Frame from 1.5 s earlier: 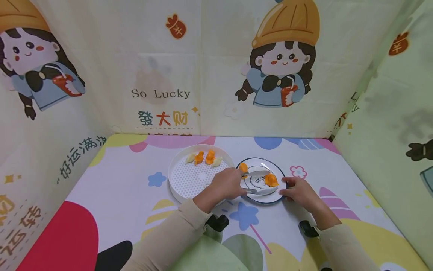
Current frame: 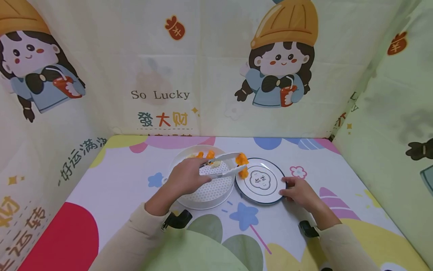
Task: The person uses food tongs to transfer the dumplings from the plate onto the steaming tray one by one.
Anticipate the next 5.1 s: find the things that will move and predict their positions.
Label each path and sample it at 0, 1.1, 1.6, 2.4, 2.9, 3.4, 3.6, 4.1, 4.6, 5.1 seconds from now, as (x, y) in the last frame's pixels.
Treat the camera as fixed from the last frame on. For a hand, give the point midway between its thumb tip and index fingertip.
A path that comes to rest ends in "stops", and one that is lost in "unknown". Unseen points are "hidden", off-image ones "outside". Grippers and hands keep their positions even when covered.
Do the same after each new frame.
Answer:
white and metal food tongs: (222, 166) (182, 173) (182, 173) (180, 174) (187, 171) (193, 165) (192, 164) (204, 164) (224, 174) (230, 173)
orange dumpling: (242, 160) (200, 167) (198, 170) (199, 171) (202, 171) (206, 167) (206, 167) (206, 167) hidden hidden
left hand: (210, 172) (167, 179) (168, 180) (166, 180) (172, 177) (179, 172) (180, 170) (192, 171) (213, 181) (220, 182)

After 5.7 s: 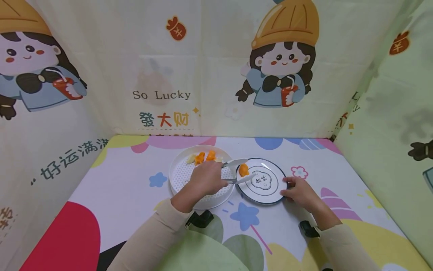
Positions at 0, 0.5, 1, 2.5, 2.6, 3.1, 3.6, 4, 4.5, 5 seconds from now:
white and metal food tongs: (235, 172) (233, 172) (237, 172) (238, 169) (238, 169) (240, 169) (239, 168) (245, 171) stops
orange dumpling: (244, 170) (244, 170) (250, 170) (251, 172) (251, 172) (251, 176) (260, 174) stops
left hand: (224, 181) (222, 181) (227, 181) (229, 174) (230, 173) (231, 174) (230, 174) (234, 174) stops

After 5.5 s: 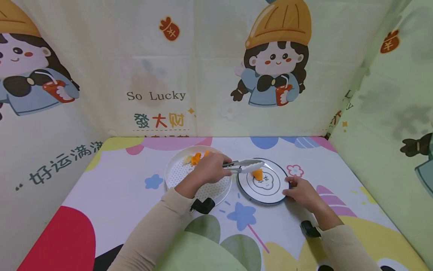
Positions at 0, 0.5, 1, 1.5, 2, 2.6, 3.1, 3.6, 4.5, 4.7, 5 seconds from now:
white and metal food tongs: (242, 166) (242, 170) (242, 170) (242, 171) (237, 166) (209, 161) (194, 167) (195, 170) (221, 185) (225, 188) (230, 198)
orange dumpling: (258, 174) (256, 170) (255, 169) (256, 171) (254, 163) (229, 155) (213, 162) (212, 167) stops
left hand: (232, 170) (231, 173) (232, 174) (232, 174) (224, 173) (196, 166) (180, 173) (182, 177) (204, 195) (210, 200) (217, 209)

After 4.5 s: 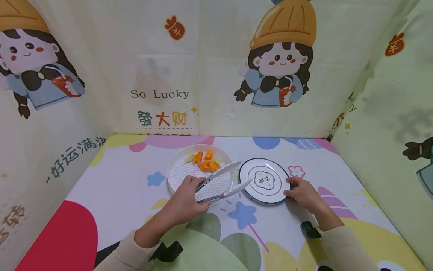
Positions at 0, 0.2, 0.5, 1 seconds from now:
white and metal food tongs: (223, 184) (227, 187) (232, 197) hidden
left hand: (206, 194) (212, 199) (219, 208) unknown

